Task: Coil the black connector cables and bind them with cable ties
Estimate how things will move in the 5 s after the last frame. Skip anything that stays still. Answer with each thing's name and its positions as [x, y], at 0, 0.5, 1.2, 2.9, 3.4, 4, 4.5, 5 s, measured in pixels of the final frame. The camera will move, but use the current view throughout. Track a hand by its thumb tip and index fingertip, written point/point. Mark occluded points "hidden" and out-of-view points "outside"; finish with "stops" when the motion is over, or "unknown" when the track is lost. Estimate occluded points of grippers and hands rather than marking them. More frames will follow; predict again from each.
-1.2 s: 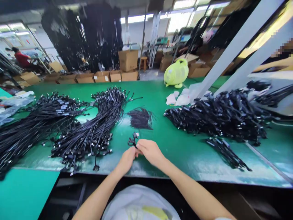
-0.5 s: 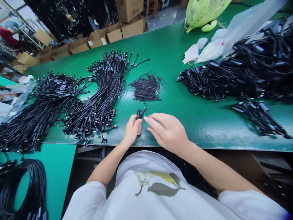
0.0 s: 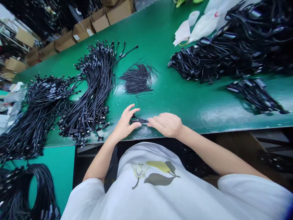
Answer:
bundled black connector cable: [143, 121] [141, 117] [149, 119] hidden hidden hidden hidden hidden
long black connector cable: hidden hidden hidden hidden hidden [58, 107] [124, 105] [108, 104]
left hand: [141, 123]/[141, 111] [141, 119]/[141, 113] [138, 117]/[140, 112] [62, 111]/[72, 110] [58, 103]/[68, 105] [10, 160]/[20, 161] [109, 121]/[117, 123] [92, 111]/[96, 106]
right hand: [147, 125]/[148, 122] [141, 120]/[143, 118] [143, 119]/[139, 112] [129, 123]/[124, 115] [122, 114]/[118, 112] [112, 53]/[117, 60] [134, 98]/[140, 94] [141, 119]/[138, 121]

